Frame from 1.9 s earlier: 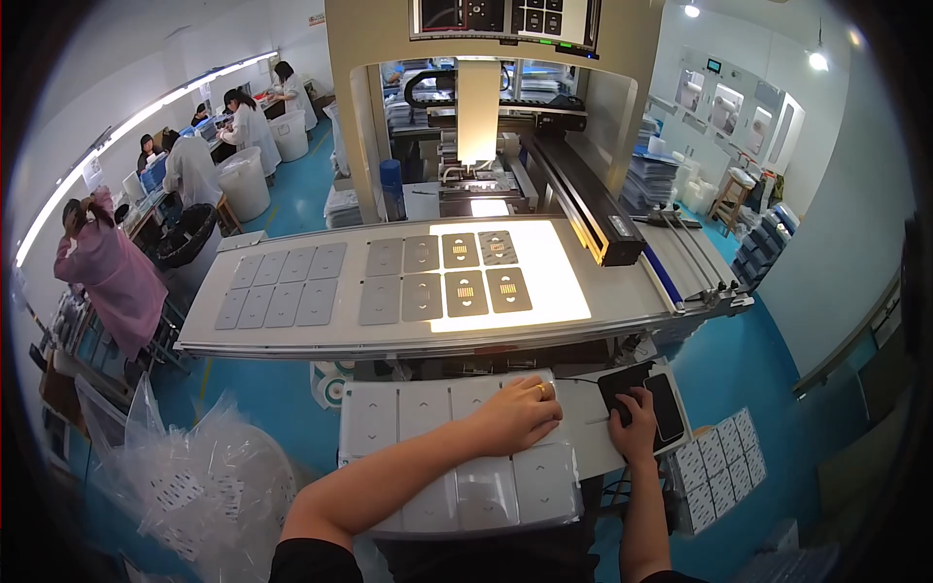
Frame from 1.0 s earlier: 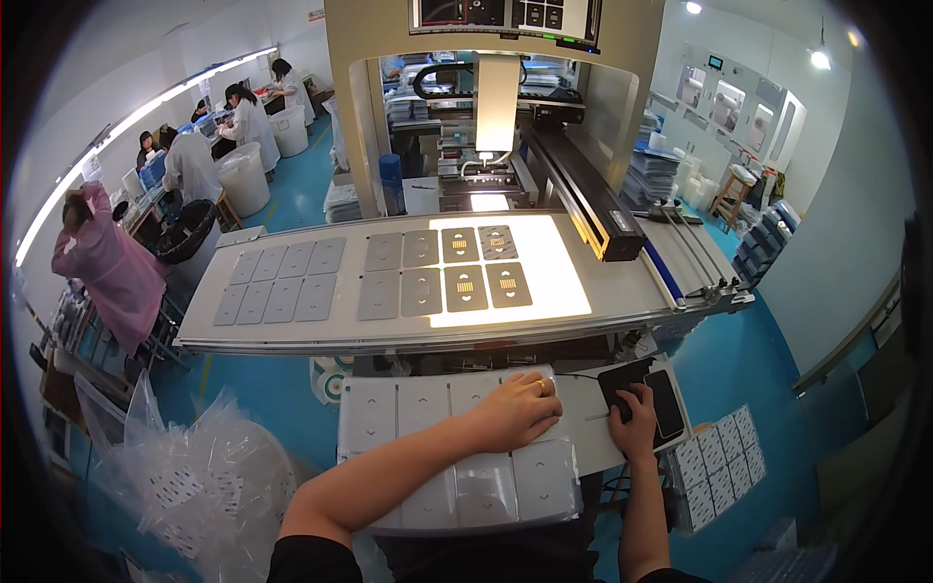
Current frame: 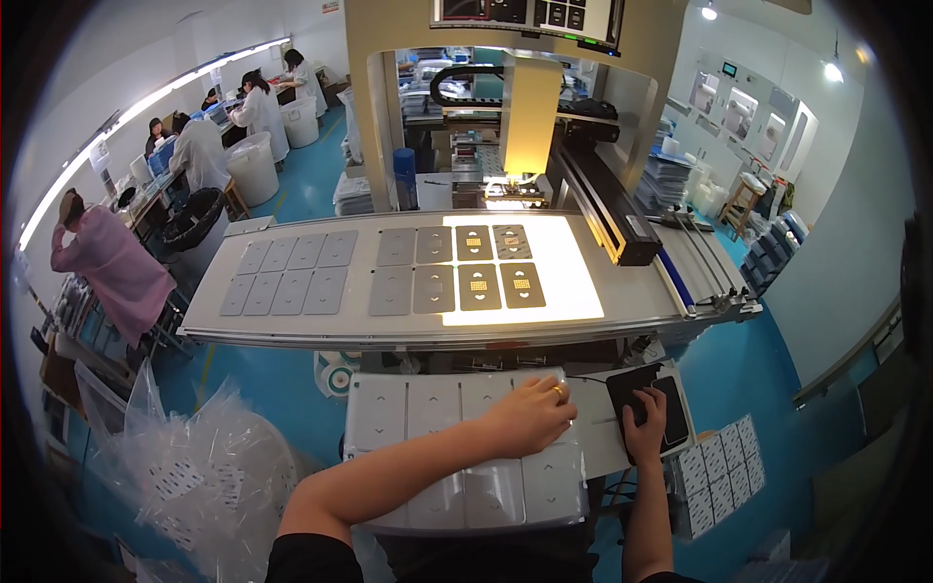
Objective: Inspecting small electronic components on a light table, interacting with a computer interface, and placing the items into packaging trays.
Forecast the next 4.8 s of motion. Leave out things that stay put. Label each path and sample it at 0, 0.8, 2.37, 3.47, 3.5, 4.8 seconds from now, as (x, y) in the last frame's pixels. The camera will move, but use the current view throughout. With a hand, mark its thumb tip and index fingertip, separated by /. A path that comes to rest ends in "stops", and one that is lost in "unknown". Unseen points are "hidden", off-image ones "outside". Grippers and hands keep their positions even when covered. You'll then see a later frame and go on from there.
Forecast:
left hand: (569, 424)/(572, 418) (613, 438)/(595, 430) (626, 340)/(609, 331) (623, 415)/(628, 417) (624, 415)/(628, 417) (618, 415)/(622, 413)
right hand: (630, 410)/(639, 394) (564, 194)/(560, 187) (554, 174)/(550, 175) (535, 173)/(537, 170) (535, 172)/(537, 168) (523, 148)/(523, 151)

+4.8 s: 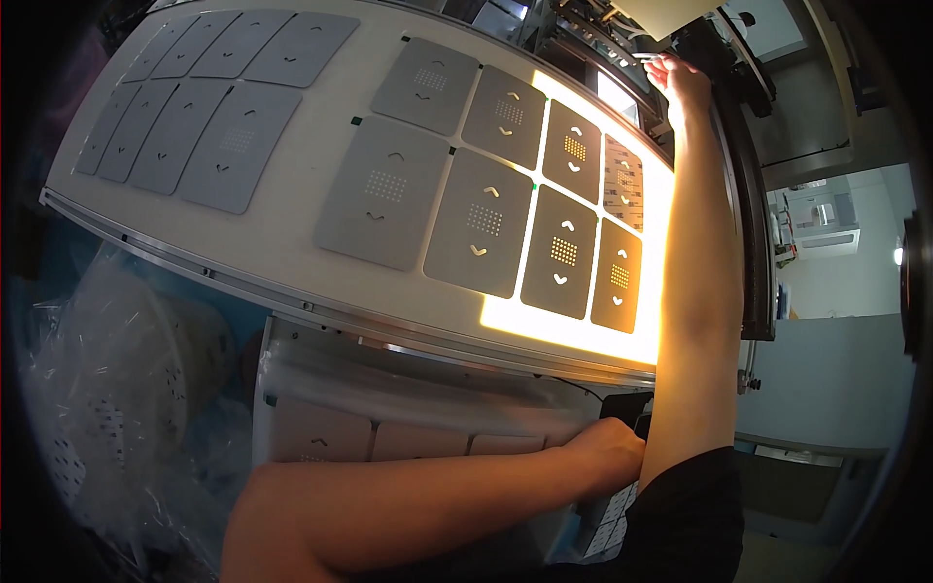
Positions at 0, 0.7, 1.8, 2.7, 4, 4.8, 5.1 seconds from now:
white printed backing sheet: hidden hidden (656, 450) (625, 469) hidden hidden hidden
white printed backing sheet: (646, 57) hidden (701, 126) (625, 472) hidden hidden hidden
left hand: (612, 474)/(616, 474) (626, 469)/(623, 472) (611, 451)/(615, 446) (620, 467)/(635, 455) unknown
right hand: (664, 54)/(659, 55) (640, 57)/(650, 60) (705, 83)/(700, 100) (677, 512)/(651, 456) (590, 404)/(578, 405) (643, 420)/(645, 410) (617, 422)/(634, 408)

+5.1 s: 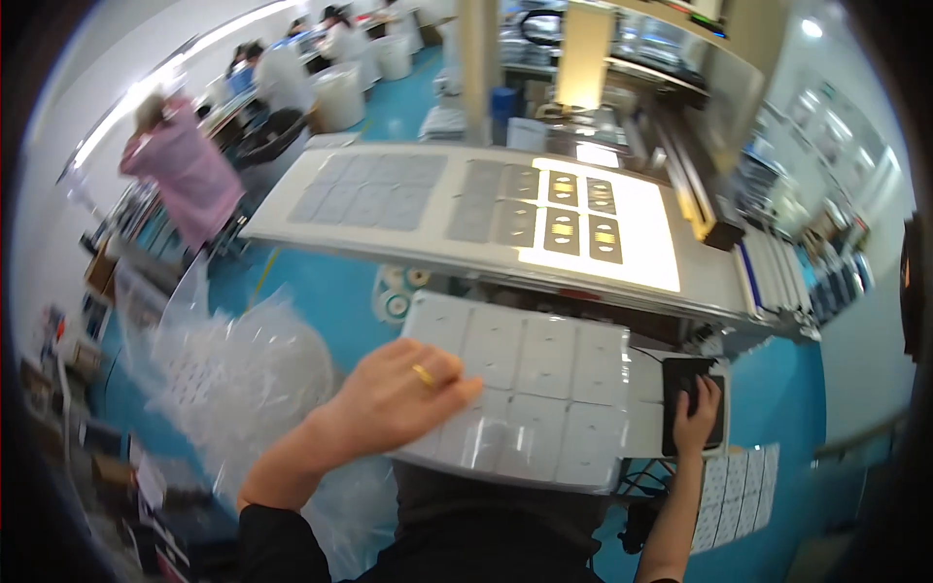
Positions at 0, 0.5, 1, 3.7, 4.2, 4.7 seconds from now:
left hand: (448, 385)/(476, 374) (684, 441)/(675, 419) outside outside/(260, 582) unknown
right hand: (690, 395)/(703, 378) (664, 401)/(679, 383) stops

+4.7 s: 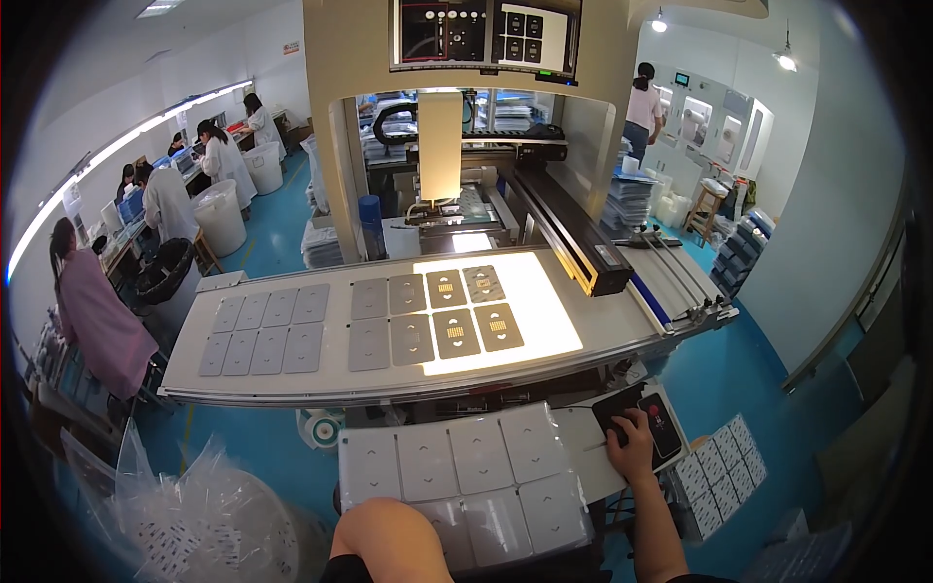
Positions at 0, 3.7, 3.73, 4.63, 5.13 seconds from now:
right hand: (612, 436)/(617, 422) (622, 417)/(629, 402) (623, 411)/(630, 397) (517, 227)/(505, 223) (511, 223)/(496, 217)

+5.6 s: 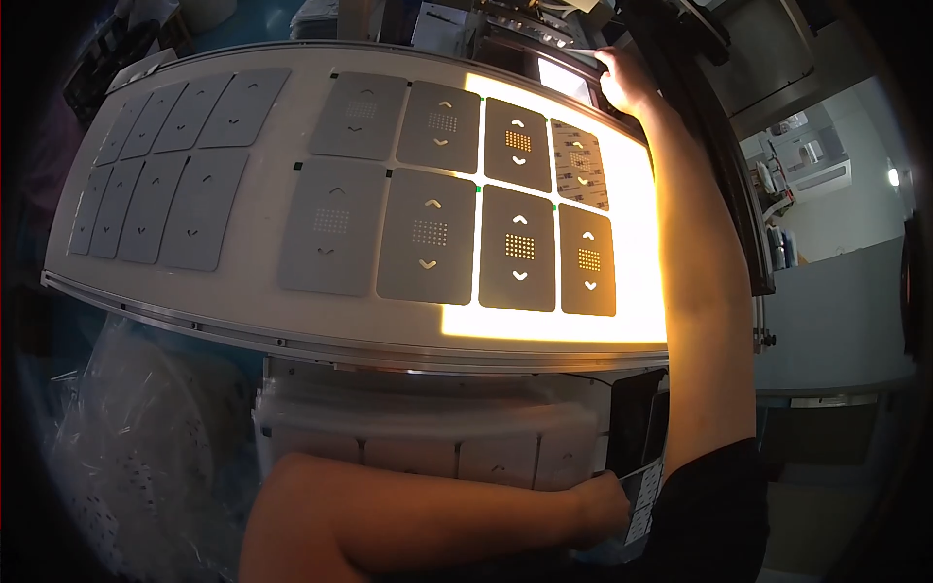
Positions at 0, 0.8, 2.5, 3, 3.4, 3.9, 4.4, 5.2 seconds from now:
white printed backing sheet: (636, 472) (635, 475) (650, 506) (605, 502) (665, 422) hidden hidden hidden
white printed backing sheet: (585, 52) (582, 27) (652, 504) (621, 491) (665, 422) hidden hidden hidden
left hand: (592, 529)/(592, 523) (591, 527)/(589, 521) (654, 506)/(654, 497) (615, 500)/(619, 490) (668, 422)/(665, 404) unknown
right hand: (607, 73)/(597, 56) (601, 66)/(601, 54) (672, 520)/(682, 491) (659, 501)/(642, 504) (556, 530)/(578, 509) (603, 444)/(601, 447) (617, 440)/(612, 444) (613, 418)/(631, 402)

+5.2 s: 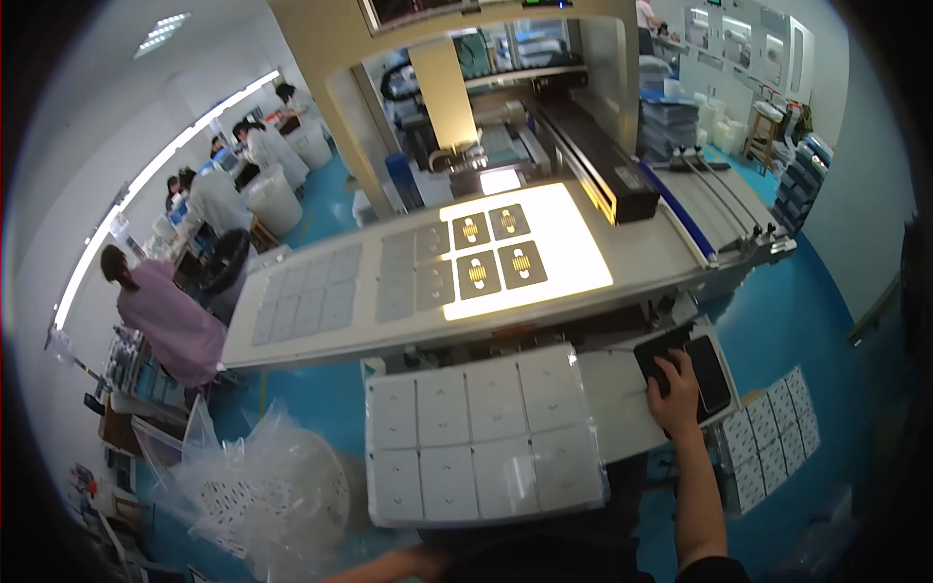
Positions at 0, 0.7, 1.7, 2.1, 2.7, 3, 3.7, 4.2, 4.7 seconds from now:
left hand: (445, 576)/(444, 569) (447, 567)/(453, 557) (442, 569)/(453, 560) (435, 569)/(446, 558) (417, 558)/(423, 545) (430, 564)/(435, 557) (434, 566)/(439, 557) (441, 565)/(442, 558) (563, 524)/(565, 511)
right hand: (659, 381)/(665, 360) (655, 385)/(658, 368) (653, 385)/(656, 368) (655, 383)/(660, 366) (654, 383)/(662, 363) (654, 383)/(663, 363) (655, 382)/(667, 360) (657, 380)/(669, 359) (646, 323)/(646, 309)

